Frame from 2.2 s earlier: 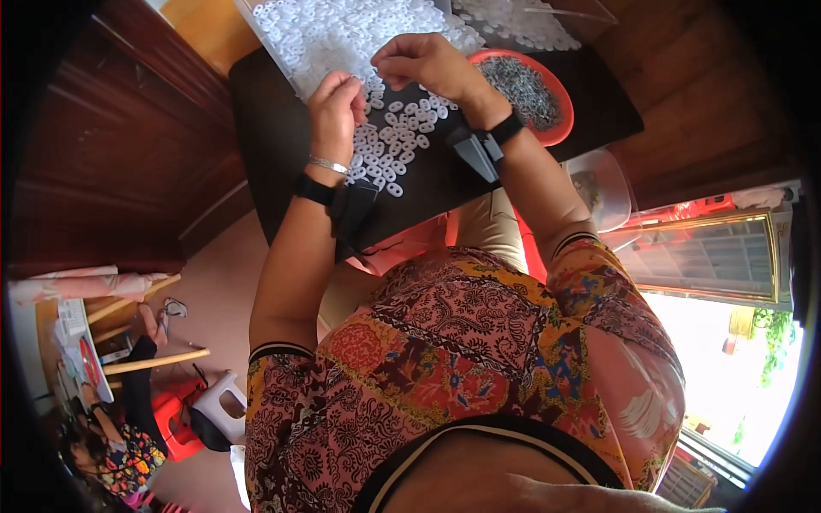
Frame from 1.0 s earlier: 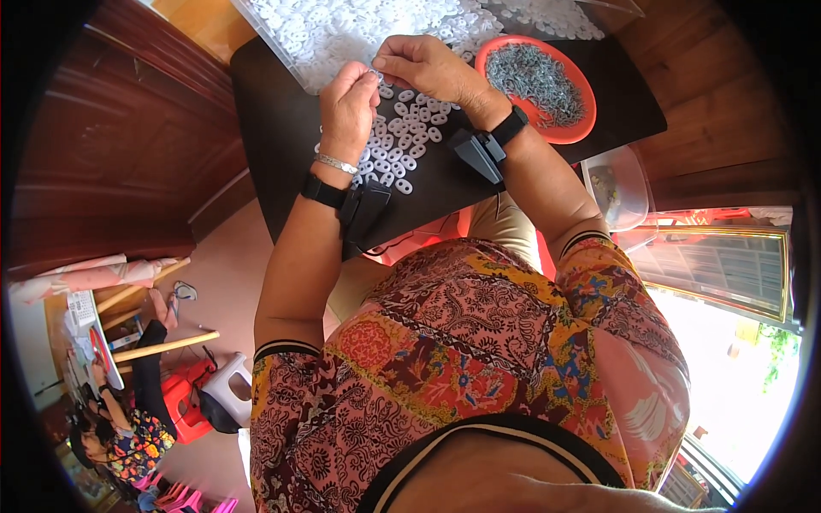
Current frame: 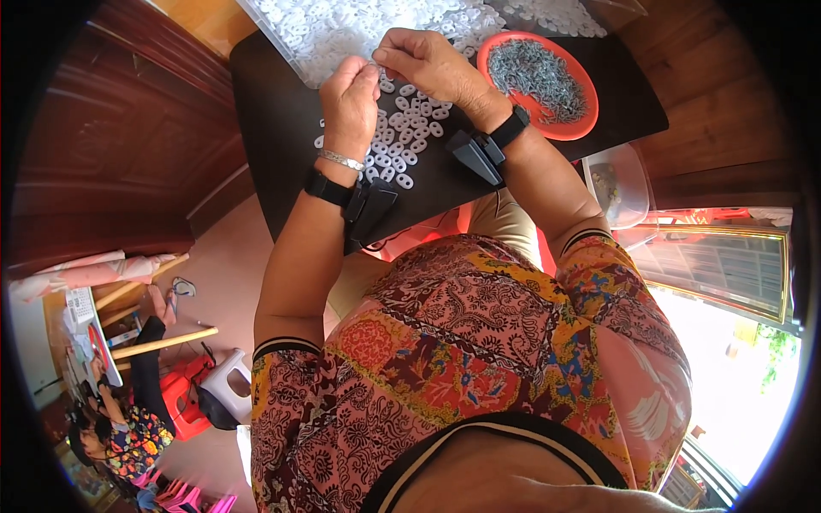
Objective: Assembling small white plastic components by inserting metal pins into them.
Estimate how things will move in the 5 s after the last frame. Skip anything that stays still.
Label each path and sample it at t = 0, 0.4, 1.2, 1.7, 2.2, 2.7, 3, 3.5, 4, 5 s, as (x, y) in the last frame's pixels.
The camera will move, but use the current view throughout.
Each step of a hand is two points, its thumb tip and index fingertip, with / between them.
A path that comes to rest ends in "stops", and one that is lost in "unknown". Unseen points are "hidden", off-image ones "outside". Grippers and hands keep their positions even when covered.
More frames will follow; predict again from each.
small white plastic insert: (377, 69) (374, 67) hidden hidden hidden (354, 61) (350, 59) (357, 63) stops
left hand: (372, 68)/(379, 77) (371, 68)/(377, 76) (381, 74)/(383, 90) (375, 73)/(377, 87) (377, 72)/(379, 88) (352, 59)/(359, 71) (350, 60)/(356, 71) (358, 63)/(362, 76) stops
right hand: (376, 59)/(383, 66) (380, 50)/(383, 64) (385, 66)/(387, 71) (379, 68)/(384, 73) (377, 70)/(388, 80) (386, 99)/(388, 94) (399, 120)/(395, 108) (386, 96)/(390, 81) (389, 91)/(383, 82) (393, 96)/(395, 87)

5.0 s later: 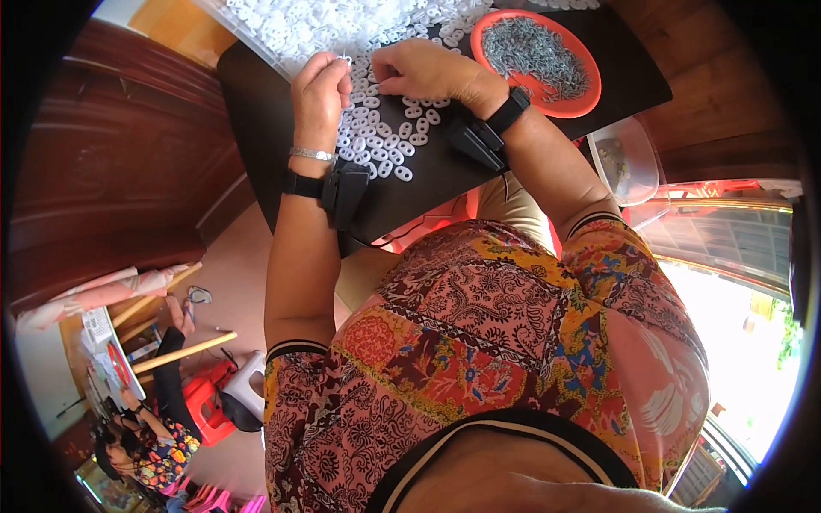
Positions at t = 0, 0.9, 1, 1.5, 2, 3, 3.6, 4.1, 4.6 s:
left hand: (345, 61)/(351, 71) (331, 59)/(346, 64) (331, 58)/(346, 63) (333, 59)/(347, 65) (350, 64)/(361, 70) (356, 64)/(362, 78) (350, 60)/(359, 71) (352, 56)/(346, 50) (349, 59)/(343, 51)
right hand: (384, 87)/(385, 79) (362, 54)/(356, 54) (363, 53)/(356, 54) (369, 45)/(360, 47) (367, 41)/(361, 40) (365, 53)/(360, 48) (361, 74)/(356, 51) (365, 62)/(350, 43) (361, 66)/(344, 52)

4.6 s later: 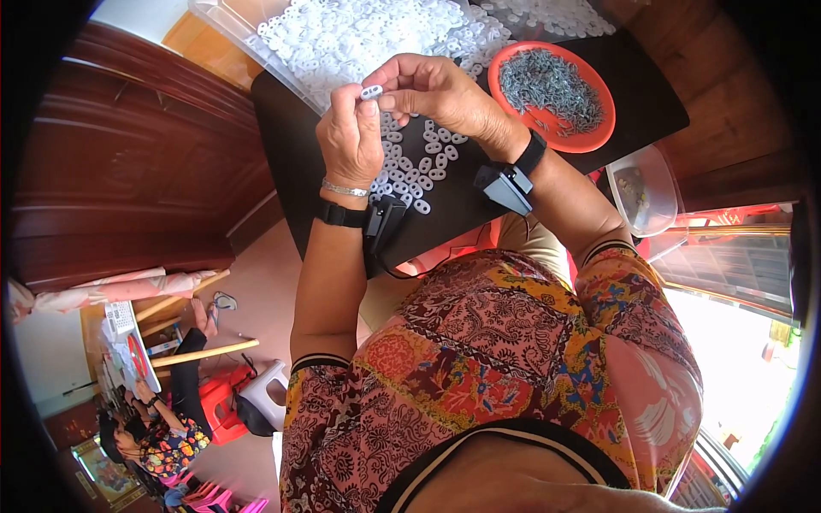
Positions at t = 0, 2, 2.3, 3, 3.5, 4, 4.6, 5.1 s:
left hand: (371, 98)/(367, 89) (365, 83)/(361, 85) (366, 83)/(362, 86) (367, 84)/(360, 86) (386, 90)/(388, 95) (387, 92)/(394, 102) (371, 97)/(372, 109) (353, 95)/(356, 106)
right hand: (382, 105)/(367, 91) (433, 125)/(439, 114) (427, 112)/(426, 106) (423, 109)/(424, 102) (389, 89)/(389, 87) (429, 85)/(429, 75) (535, 117)/(539, 108) (516, 106)/(518, 102)

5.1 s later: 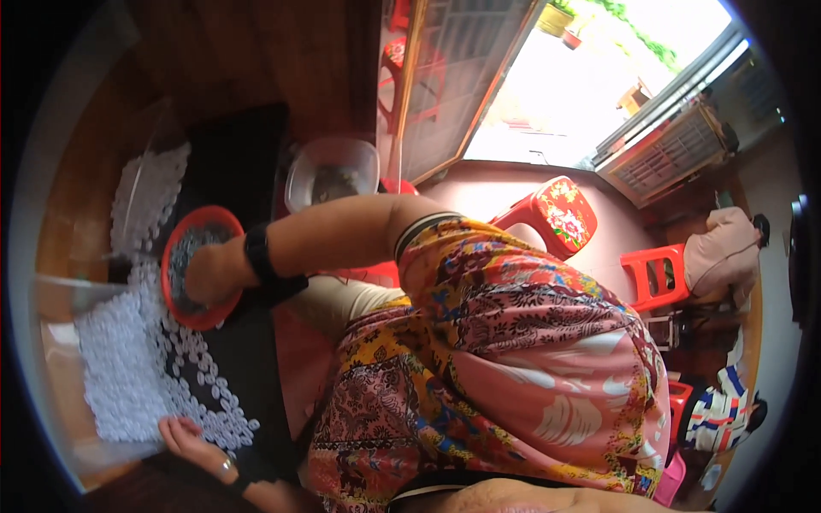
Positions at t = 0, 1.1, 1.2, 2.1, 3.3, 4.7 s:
left hand: (170, 421)/(178, 423) (173, 410)/(179, 409) (172, 406)/(180, 406) (174, 397)/(182, 397) (198, 422)/(207, 416) (239, 422)/(248, 419)
right hand: (208, 303)/(208, 295) (222, 280)/(214, 274) (221, 279)/(214, 276) (219, 272)/(216, 268) (178, 333)/(194, 329) (232, 418)/(233, 411)

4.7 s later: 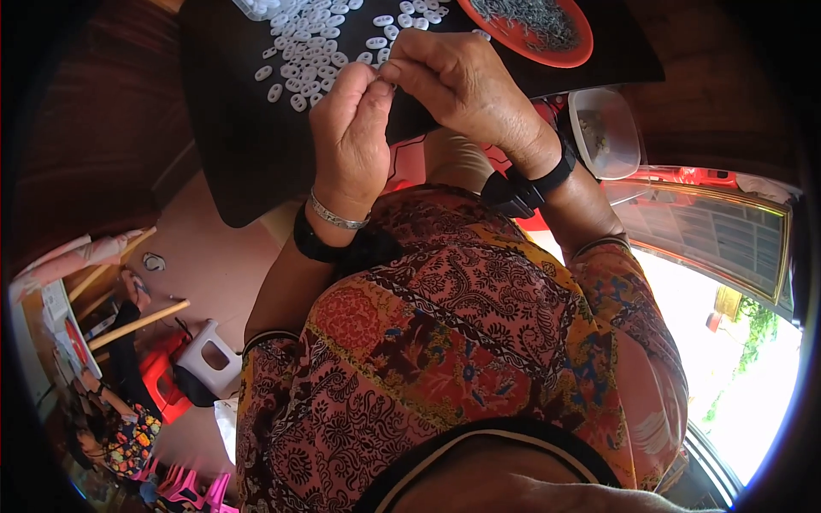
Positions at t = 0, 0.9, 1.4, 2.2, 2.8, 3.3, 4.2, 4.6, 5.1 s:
small white plastic insert: hidden (270, 127) (269, 124) (329, 86) (319, 89) (331, 91) (337, 95) stops
white oval two-hole plastic shell: (263, 73) (257, 80) (266, 73) (339, 64) (338, 86) (351, 67) (350, 78) (349, 85) (339, 85)
small metal spring pin: hidden (269, 116) (266, 114) (328, 77) (319, 78) hidden hidden hidden hidden
left hand: (385, 81)/(388, 93) (265, 128)/(279, 132) (264, 126)/(280, 130) (315, 89)/(333, 97) (304, 90)/(323, 98) (321, 93)/(333, 108) (335, 97)/(342, 114) (341, 97)/(347, 111) (331, 96)/(343, 104)
right hand: (392, 69)/(398, 69) (263, 72)/(273, 61) (274, 65)/(269, 62) (352, 60)/(337, 51) (344, 90)/(329, 82) (348, 52)/(344, 57) (351, 70)/(339, 66) (352, 79)/(340, 71) (353, 88)/(333, 72)

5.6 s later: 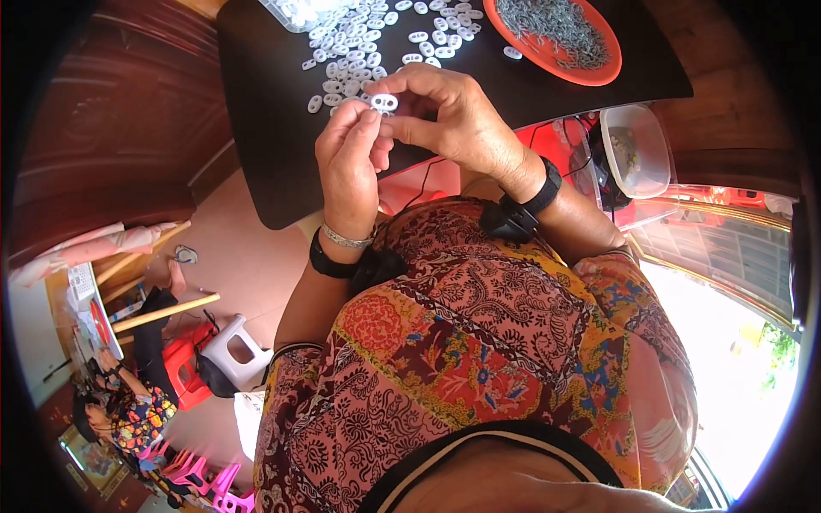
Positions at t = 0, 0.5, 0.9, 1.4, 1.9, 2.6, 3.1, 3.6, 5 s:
small white plastic insert: (381, 113) (386, 112) (383, 117) (383, 118) (384, 124) (390, 121) (397, 137) (395, 148) (397, 137)
white oval two-hole plastic shell: (384, 103) (389, 103) (387, 107) (387, 105) (385, 113) (392, 112) (402, 126) (398, 136) (398, 129)
left hand: (369, 109)/(384, 118) (374, 111)/(390, 123) (376, 117)/(390, 127) (380, 120)/(385, 136) (379, 125)/(382, 141) (381, 121)/(386, 138) (396, 143)/(390, 119) (401, 152)/(390, 129) (381, 120)/(395, 135)
right hand: (387, 126)/(374, 92) (396, 125)/(379, 89) (396, 126)/(378, 92) (397, 115)/(383, 99) (400, 120)/(386, 108) (398, 139)/(385, 109) (416, 150)/(394, 117) (415, 158)/(394, 126) (395, 155)/(386, 113)

